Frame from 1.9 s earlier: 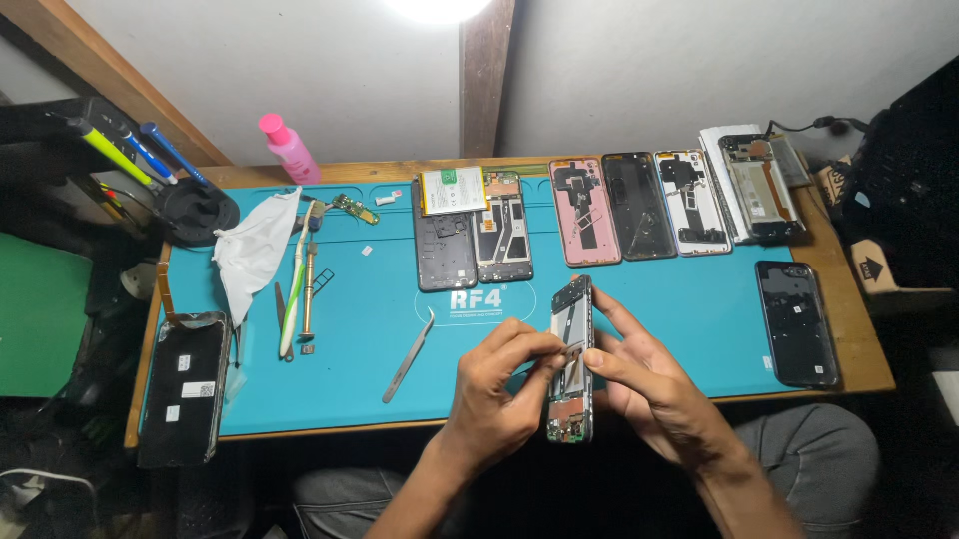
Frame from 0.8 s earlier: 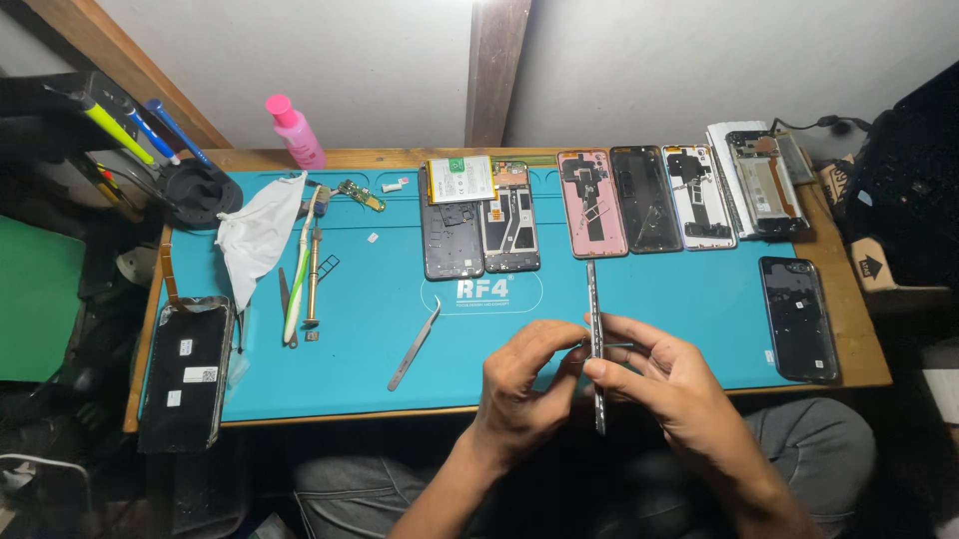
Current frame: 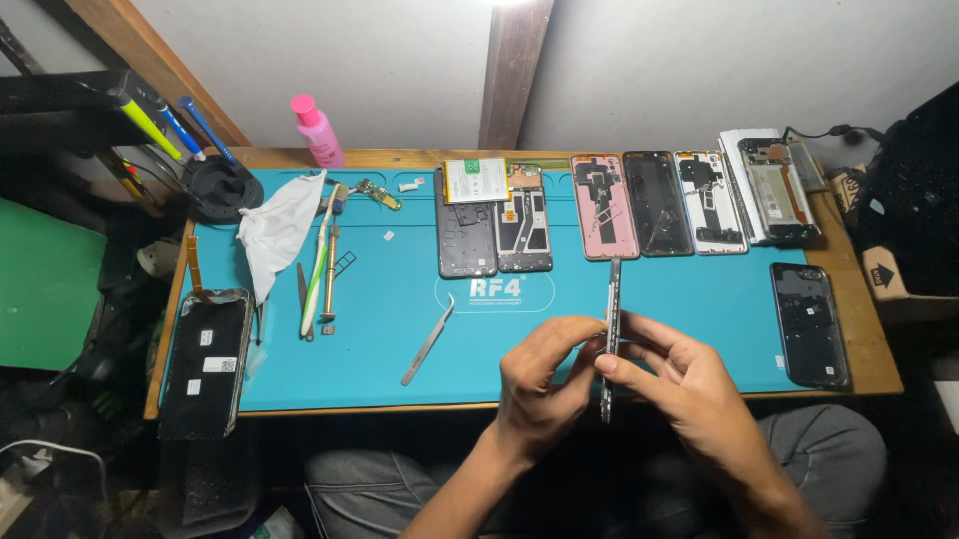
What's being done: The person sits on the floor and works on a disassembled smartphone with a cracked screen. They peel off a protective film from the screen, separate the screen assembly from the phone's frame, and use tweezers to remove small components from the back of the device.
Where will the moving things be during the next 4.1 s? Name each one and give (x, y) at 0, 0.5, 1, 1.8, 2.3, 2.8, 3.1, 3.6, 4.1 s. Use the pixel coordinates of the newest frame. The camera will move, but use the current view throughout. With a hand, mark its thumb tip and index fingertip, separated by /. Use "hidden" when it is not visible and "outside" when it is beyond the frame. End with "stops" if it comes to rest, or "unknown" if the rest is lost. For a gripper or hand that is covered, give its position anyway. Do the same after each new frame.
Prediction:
smartphone with cracked screen: (611, 340) (646, 314) (633, 302) (636, 298) (645, 304) (610, 320) (616, 318) (640, 334) (641, 331)
straight metal tweezers: (628, 341) (625, 316) (610, 307) (615, 304) (617, 312) (586, 318) (595, 312) hidden hidden
flat dark metal blade: (301, 287) (301, 287) (301, 287) hidden hidden hidden hidden hidden (574, 324)
left hand: (598, 339)/(607, 330) (576, 342)/(582, 317) (497, 329)/(500, 305) (292, 273)/(286, 276) (292, 272)/(296, 291) (309, 252)/(300, 242) (275, 278)/(285, 282) (287, 278)/(282, 267) (565, 343)/(576, 332)
right hand: (604, 360)/(599, 311) (637, 345)/(628, 307) (618, 347)/(617, 293) (618, 339)/(623, 289) (637, 346)/(625, 295) (603, 360)/(593, 298) (602, 361)/(598, 297) (624, 367)/(644, 309) (614, 357)/(636, 313)

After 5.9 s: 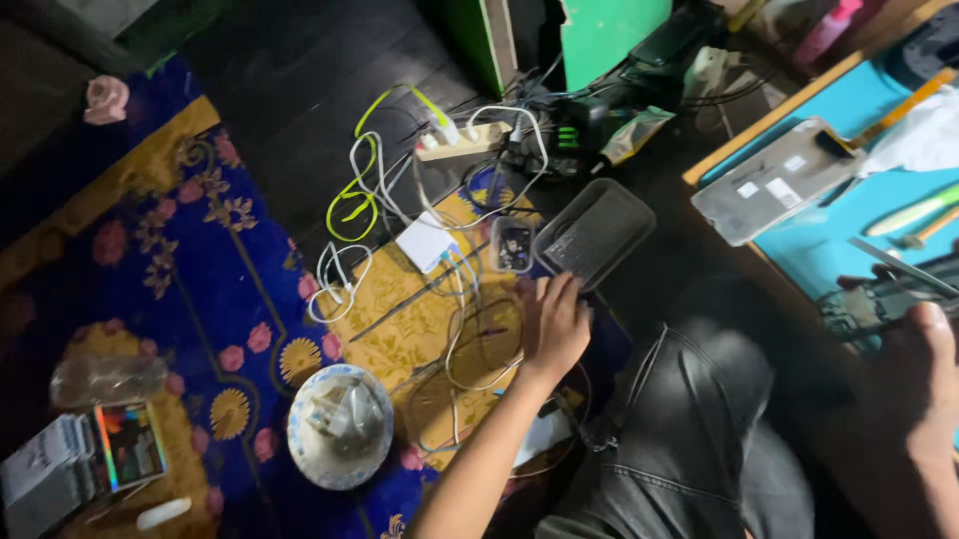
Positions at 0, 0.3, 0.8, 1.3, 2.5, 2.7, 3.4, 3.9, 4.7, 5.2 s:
smartphone with cracked screen: (907, 296) (937, 283) (950, 276) (958, 277) outside outside outside outside outside outside
bubble wrap pouch: (587, 240) (587, 240) (602, 225) (594, 197) (716, 405) stops
left hand: (581, 303)/(581, 296) (592, 266)/(577, 251) (603, 241)/(594, 214) (594, 194)/(589, 179) (733, 382)/(725, 367) (697, 328)/(676, 320) (600, 247)/(598, 210) (595, 222)/(598, 217) (620, 190)/(626, 185) unknown
right hand: (864, 312)/(900, 263) (932, 306)/outside (926, 308)/(941, 252) (925, 308)/(948, 247) (945, 306)/(950, 247) (942, 306)/(947, 249) (942, 306)/(936, 250) (950, 306)/(938, 250) (948, 307)/(939, 256) (952, 308)/(941, 261)

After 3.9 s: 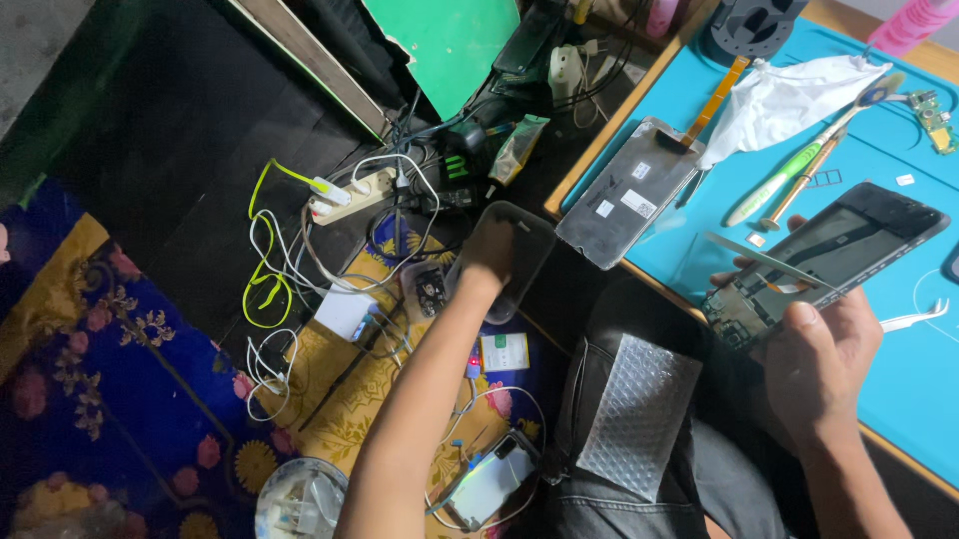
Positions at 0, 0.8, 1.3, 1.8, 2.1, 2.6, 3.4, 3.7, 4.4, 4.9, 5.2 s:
smartphone with cracked screen: (821, 265) (827, 274) (824, 275) (829, 274) (830, 275) (828, 274) (822, 269) (828, 264) outside outside outside
straight metal tweezers: (767, 260) (770, 267) (770, 268) (772, 267) (777, 269) (773, 270) (772, 261) (782, 248) outside outside outside
bubble wrap pouch: (638, 416) (638, 416) (638, 416) (638, 416) (638, 416) (521, 313) (510, 257) (503, 262) (448, 237) (500, 262) (490, 269)
left hand: (505, 246)/(508, 239) (501, 226)/(506, 219) unknown
right hand: (796, 310)/(788, 236) (795, 311)/(789, 244) (798, 312)/(792, 247) (804, 314)/(790, 247) (807, 317)/(793, 256) (797, 313)/(791, 245) (801, 310)/(786, 248) (820, 294)/(801, 230) outside outside outside

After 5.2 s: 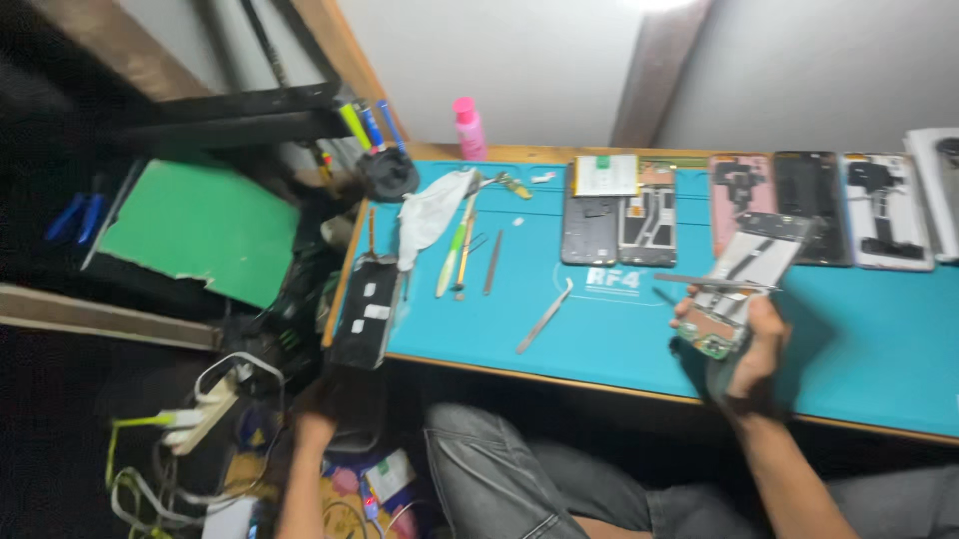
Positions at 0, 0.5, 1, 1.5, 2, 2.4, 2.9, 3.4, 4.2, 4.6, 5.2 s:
smartphone with cracked screen: (742, 284) (753, 288) (752, 296) (783, 302) (786, 311) (770, 316) (751, 344) (759, 347) (779, 347) (774, 352) (806, 367)
straight metal tweezers: (710, 281) (733, 282) (739, 288) (766, 296) (782, 306) hidden hidden hidden hidden hidden (783, 342)
clear plastic sheet: hidden hidden (637, 366) (655, 314) (667, 342) (682, 331) (671, 335) (681, 336) (689, 338) (700, 331) (932, 364)
left hand: (335, 403)/(329, 381) (345, 412)/(323, 423) (649, 332)/(654, 309) (644, 284)/(661, 275) (681, 319)/(660, 290) (707, 314)/(705, 310) (690, 323)/(689, 321) (699, 325)/(696, 324) (698, 331)/(700, 330) (724, 331)/(718, 339) (764, 358)/(759, 341)
right hand: (754, 302)/(710, 276) (771, 302)/(731, 260) (768, 309)/(733, 256) (802, 319)/(762, 270) (787, 318)/(767, 271) (738, 333)/(781, 278) (746, 351)/(769, 297) (750, 361)/(776, 302) (734, 367)/(848, 299) (744, 367)/(829, 304) (813, 337)/(741, 302)

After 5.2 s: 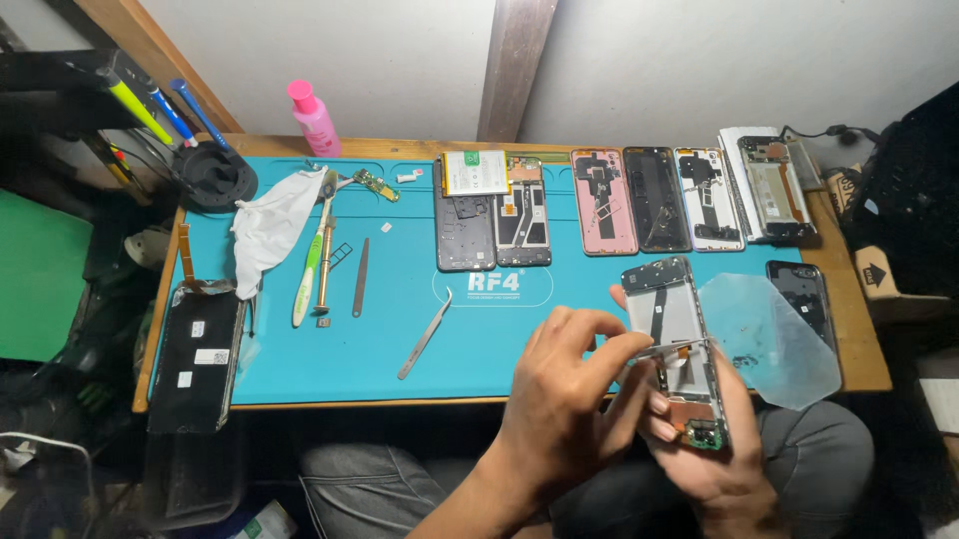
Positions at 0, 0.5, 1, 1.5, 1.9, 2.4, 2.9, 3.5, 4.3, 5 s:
smartphone with cracked screen: (674, 353) (649, 336) (733, 329) (639, 326) (645, 364) (652, 347) (631, 307) (634, 306) (636, 305) (642, 301)
straight metal tweezers: (667, 349) (644, 354) (554, 308) (375, 298) stops
clear plastic sheet: (769, 340) (721, 301) (827, 312) (661, 333) (574, 382) (595, 330) (573, 324) (578, 331) (575, 333) (571, 338)
left hand: (649, 363)/(643, 345) (634, 341)/(628, 340) (535, 327)/(538, 315) (528, 313)/(528, 299) (615, 348)/(614, 320) (597, 310)/(603, 317) (581, 300)/(583, 299) (587, 306)/(588, 306) (592, 323)/(590, 324) (579, 324)/(584, 324)
right hand: (679, 325)/(616, 295) (705, 352)/(648, 332) (794, 355)/(716, 291) (620, 364)/(647, 287) (705, 349)/(707, 283) (705, 284)/(625, 274) (667, 250)/(604, 242) (676, 247)/(601, 244) (675, 248)/(601, 245) (691, 251)/(615, 240)

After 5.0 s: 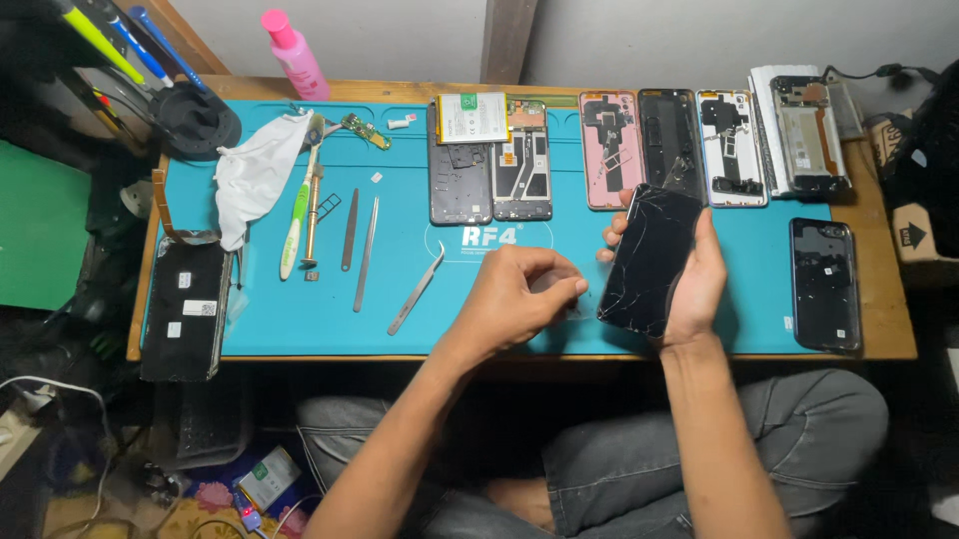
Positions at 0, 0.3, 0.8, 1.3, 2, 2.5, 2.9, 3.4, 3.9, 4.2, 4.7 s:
smartphone with cracked screen: (649, 262) (648, 264) (672, 261) (666, 257) (654, 262) (659, 260) (655, 259) (661, 255) (660, 258) (661, 255) (674, 257)
small black phone component: hidden hidden hidden (505, 293) (403, 278) (329, 268) stops
clear plastic sheet: (569, 299) (577, 299) (593, 279) (584, 277) (570, 274) (580, 289) (582, 296) (579, 295) (588, 305) (588, 303) (583, 286)
left hand: (579, 285)/(584, 285) (585, 286)/(590, 284) (525, 234)/(541, 230) (497, 293)/(517, 278) (331, 272)/(340, 245) (590, 276)/(586, 276) (594, 289)/(593, 292) (592, 285)/(590, 290) (597, 294)/(597, 298) (595, 297)/(596, 303) (578, 293)/(543, 266)
right hand: (706, 208)/(624, 195) (705, 210)/(621, 198) (726, 225)/(661, 191) (727, 222)/(655, 189) (723, 227)/(646, 193) (722, 224)/(646, 188) (724, 220)/(641, 186) (728, 227)/(653, 189) (726, 227)/(652, 189) (729, 225)/(651, 186) (748, 245)/(679, 192)

